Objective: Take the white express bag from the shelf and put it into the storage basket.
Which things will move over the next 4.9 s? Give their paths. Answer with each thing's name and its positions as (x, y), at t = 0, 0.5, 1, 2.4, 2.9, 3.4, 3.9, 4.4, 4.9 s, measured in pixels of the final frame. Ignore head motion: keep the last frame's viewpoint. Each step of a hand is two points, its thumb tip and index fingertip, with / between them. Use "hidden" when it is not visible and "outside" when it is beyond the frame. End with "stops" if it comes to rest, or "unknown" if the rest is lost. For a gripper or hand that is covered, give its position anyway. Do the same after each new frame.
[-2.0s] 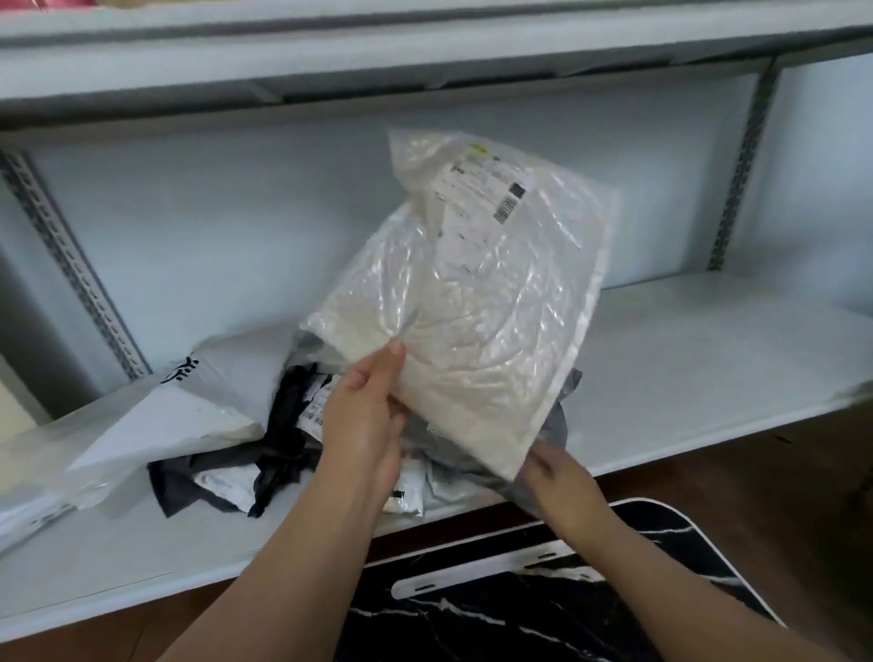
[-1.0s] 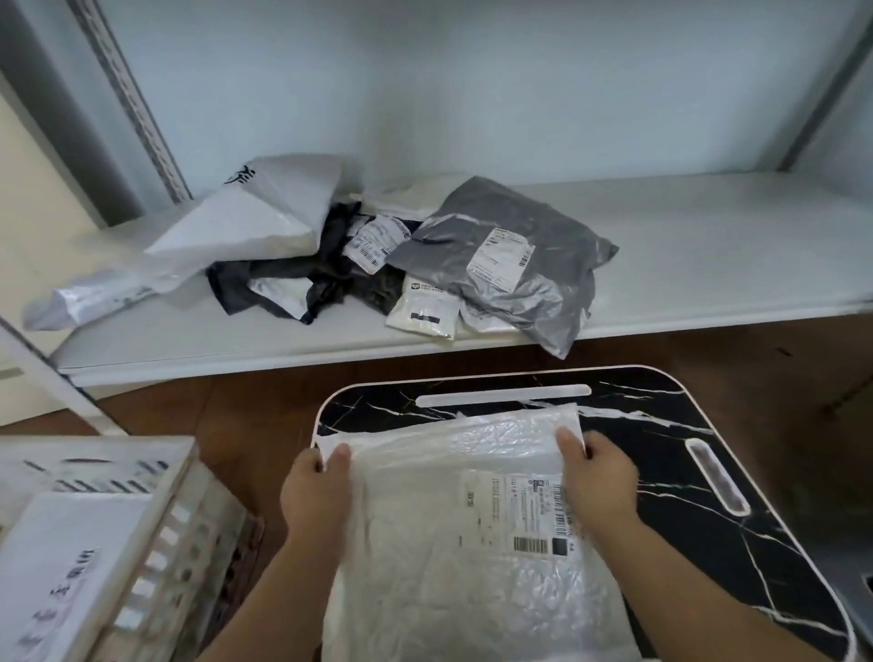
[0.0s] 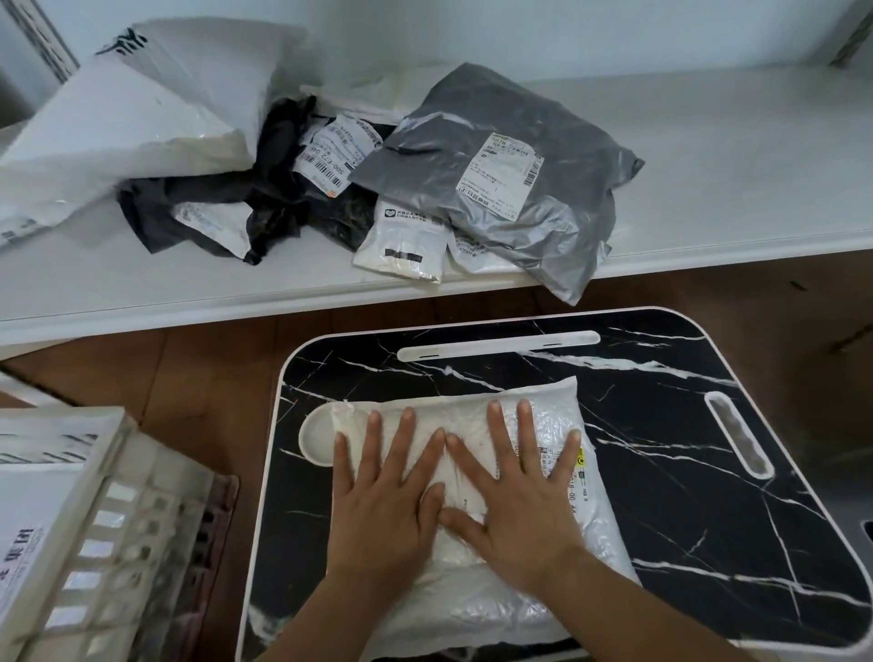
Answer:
large white express bag: (467, 519) (468, 514) (466, 517) (467, 524) (471, 530) (470, 539) (319, 570) outside outside
left hand: (436, 483)/(434, 430) (432, 479)/(432, 431) (433, 472)/(435, 440) (472, 582)/(424, 496) (474, 648)/(437, 483) (426, 528)/(329, 459) (280, 509)/(282, 481) outside outside
right hand: (442, 498)/(458, 431) (441, 495)/(457, 433) (438, 497)/(450, 431) (490, 584)/(503, 507) (519, 609)/(520, 518) (508, 611)/(564, 462) (497, 620)/(516, 548) outside outside/(1, 530)

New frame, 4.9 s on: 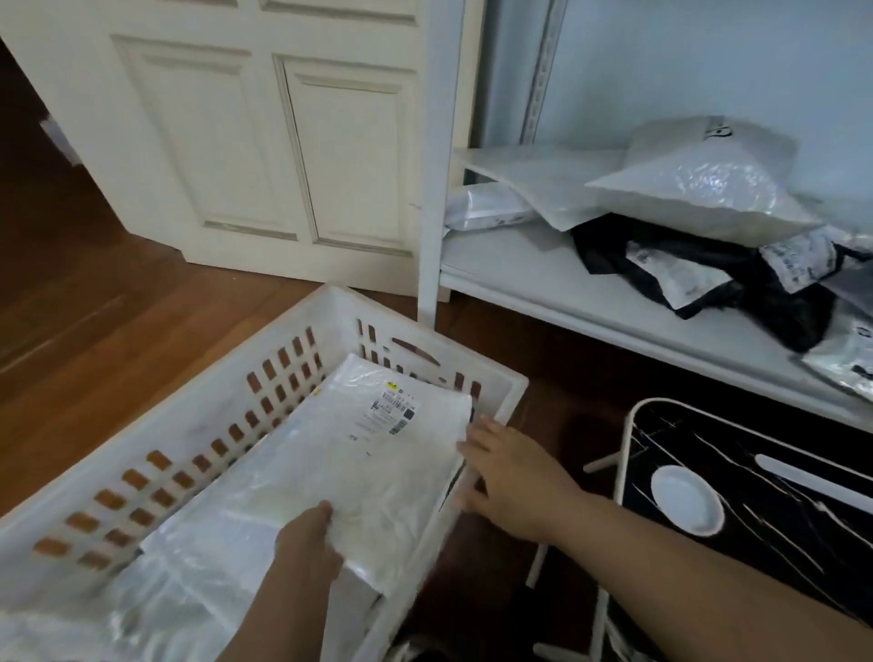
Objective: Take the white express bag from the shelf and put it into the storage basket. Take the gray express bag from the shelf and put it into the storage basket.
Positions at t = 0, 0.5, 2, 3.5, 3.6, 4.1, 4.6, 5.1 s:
large white express bag: (362, 464) (356, 468) hidden (392, 422) stops
gray express bag: (857, 287) hidden outside (727, 650) (726, 654) outside outside outside
left hand: (336, 503)/(334, 516) (396, 518)/(366, 455) outside outside/(823, 594) outside/(819, 600) outside/(804, 601) outside/(793, 608) outside/(792, 597)
right hand: (452, 488)/(452, 428) (447, 498)/(464, 402) outside outside outside outside/(855, 645) (839, 607)/(799, 558) (844, 610)/(788, 538)

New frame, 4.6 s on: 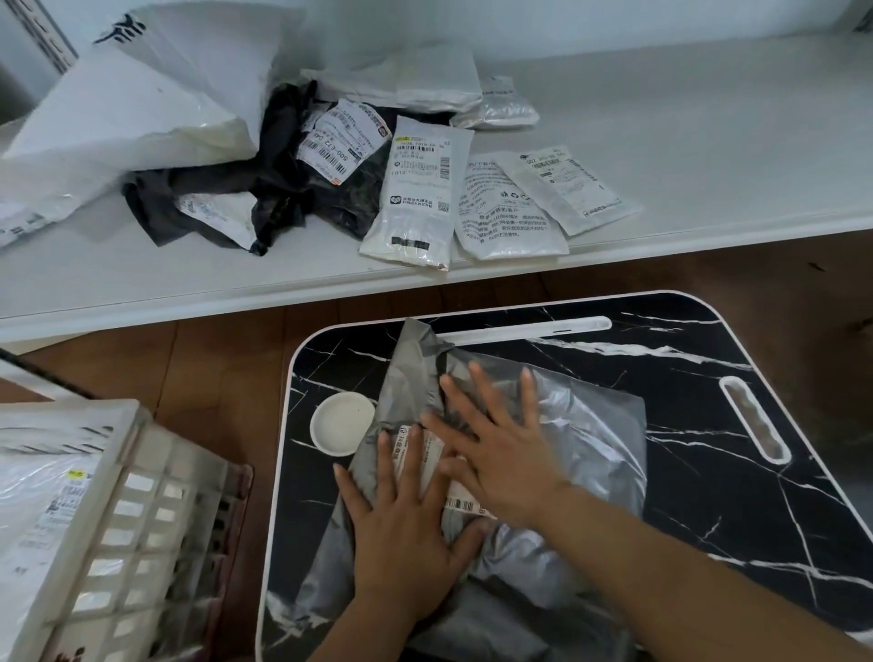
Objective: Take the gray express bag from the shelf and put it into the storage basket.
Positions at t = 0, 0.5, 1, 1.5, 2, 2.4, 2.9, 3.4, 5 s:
gray express bag: (484, 505) (484, 500) (491, 502) (479, 501) (475, 494) (476, 494) (471, 491) (473, 486) (496, 534)
left hand: (484, 516)/(445, 458) (483, 508)/(441, 450) (485, 507)/(442, 447) (484, 515)/(442, 455) (458, 469)/(418, 426) (469, 583)/(450, 512) (457, 550)/(444, 506) (465, 442)/(462, 390) (400, 524)/(390, 512)
right hand: (438, 454)/(431, 419) (434, 457)/(421, 407) (405, 411)/(405, 359) (537, 426)/(538, 372) (523, 507)/(538, 433) (475, 565)/(483, 497) (479, 536)/(487, 476) (465, 452)/(472, 398) (563, 474)/(587, 479)

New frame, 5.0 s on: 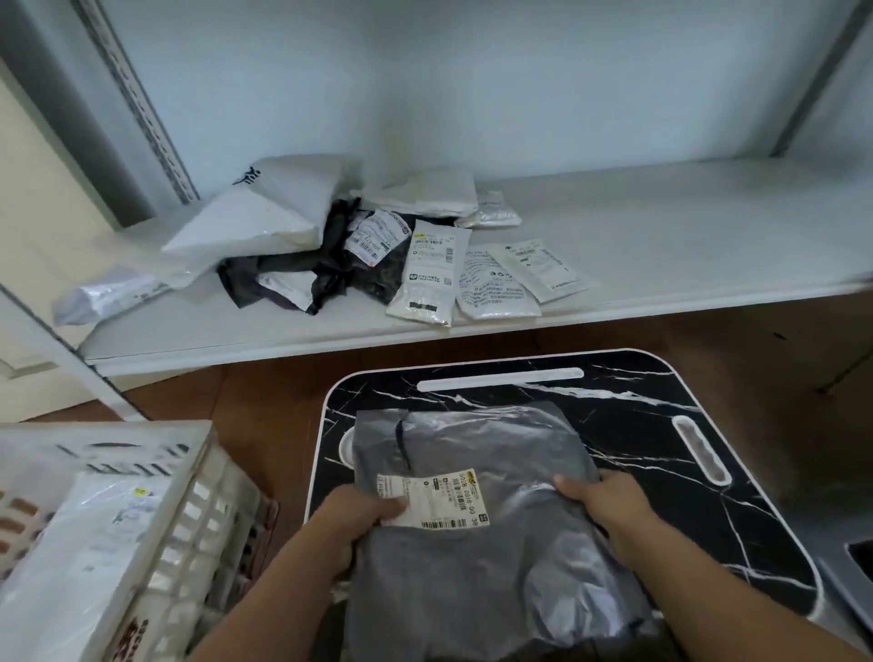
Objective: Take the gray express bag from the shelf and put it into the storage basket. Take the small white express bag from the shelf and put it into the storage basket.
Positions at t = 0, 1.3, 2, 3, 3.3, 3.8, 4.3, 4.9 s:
gray express bag: (484, 530) outside outside hidden hidden hidden hidden hidden
small white express bag with printed text: (494, 287) (494, 287) (494, 287) (494, 287) (494, 287) (485, 285) (498, 426) (465, 508)
narrow white express bag with yellow sticker: (431, 273) (431, 273) (431, 273) (431, 273) (431, 273) (427, 264) (440, 299) (440, 299)
left hand: (408, 515)/(400, 510) outside outside (393, 342)/(376, 328) (445, 322)/(438, 323) (458, 310)/(443, 306) (467, 441)/(466, 416) (468, 512)/(460, 491)
right hand: (538, 483)/(560, 491) (62, 623)/(100, 580) outside/(101, 592) (476, 359)/(495, 360) (524, 378)/(537, 347) (534, 340)/(521, 315) (541, 400)/(565, 402) (479, 519)/(481, 477)

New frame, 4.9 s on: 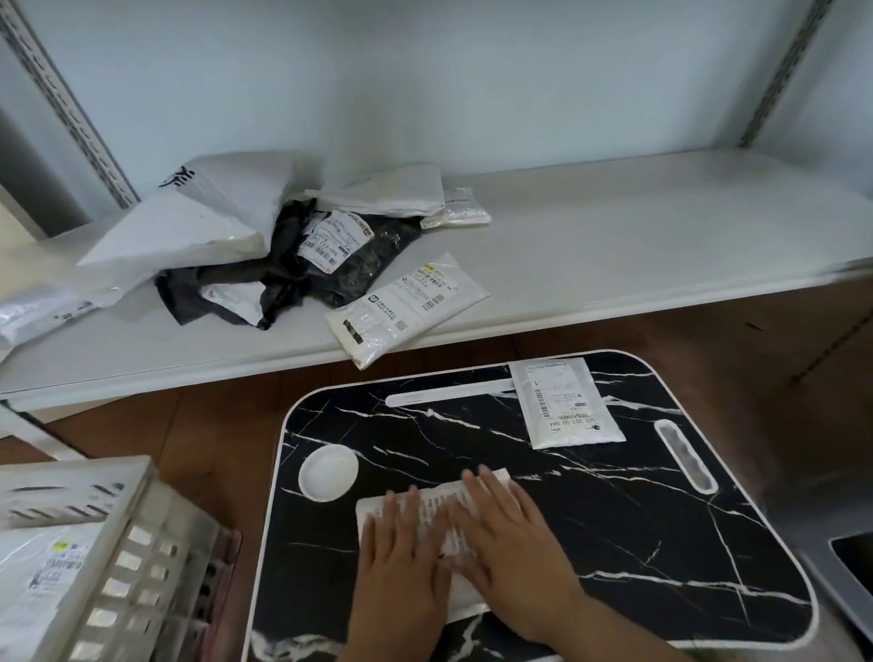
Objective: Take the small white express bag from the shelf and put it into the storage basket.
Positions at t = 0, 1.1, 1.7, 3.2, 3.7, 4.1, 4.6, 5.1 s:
small white express bag with printed text: (439, 539) (445, 544) (415, 534) (445, 570) (431, 564) (434, 560) (432, 568) (263, 498)
left hand: (442, 546)/(435, 518) (445, 613)/(410, 534) (411, 539)/(415, 505) (380, 529)/(365, 501) (426, 542)/(417, 496) (425, 559)/(418, 506) (412, 571)/(383, 549) (267, 490)/(271, 463)
right hand: (454, 552)/(456, 503) (478, 601)/(507, 522) (483, 479)/(477, 471) (469, 500)/(485, 464) (437, 542)/(437, 499) (439, 572)/(451, 514) (437, 606)/(468, 548) (315, 505)/(329, 495)

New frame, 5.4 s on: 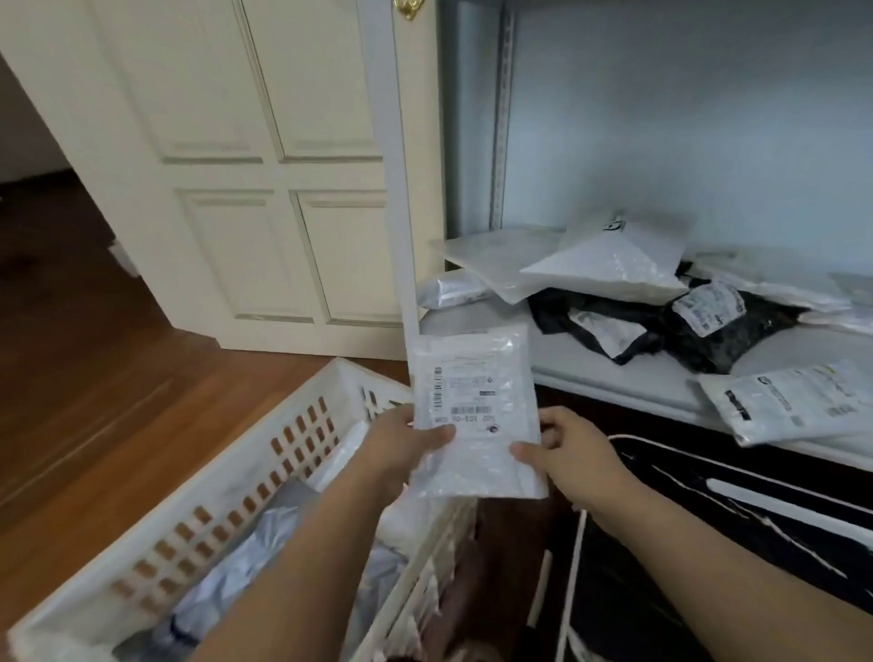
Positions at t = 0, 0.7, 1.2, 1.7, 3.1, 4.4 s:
small white express bag with printed text: (475, 412) (397, 502) (400, 498) (385, 479) stops
small white express bag with label: outside outside outside outside (736, 637) (736, 624)
left hand: (452, 437)/(448, 420) (415, 523)/(347, 489) (423, 531)/(428, 490) (499, 413)/(490, 410) (769, 660)/(745, 599) (726, 604)/(690, 556)
right hand: (511, 450)/(518, 428) (418, 501)/(426, 447) (419, 502)/(423, 450) (561, 511)/(575, 461) (790, 660)/(808, 616) (814, 658)/outside

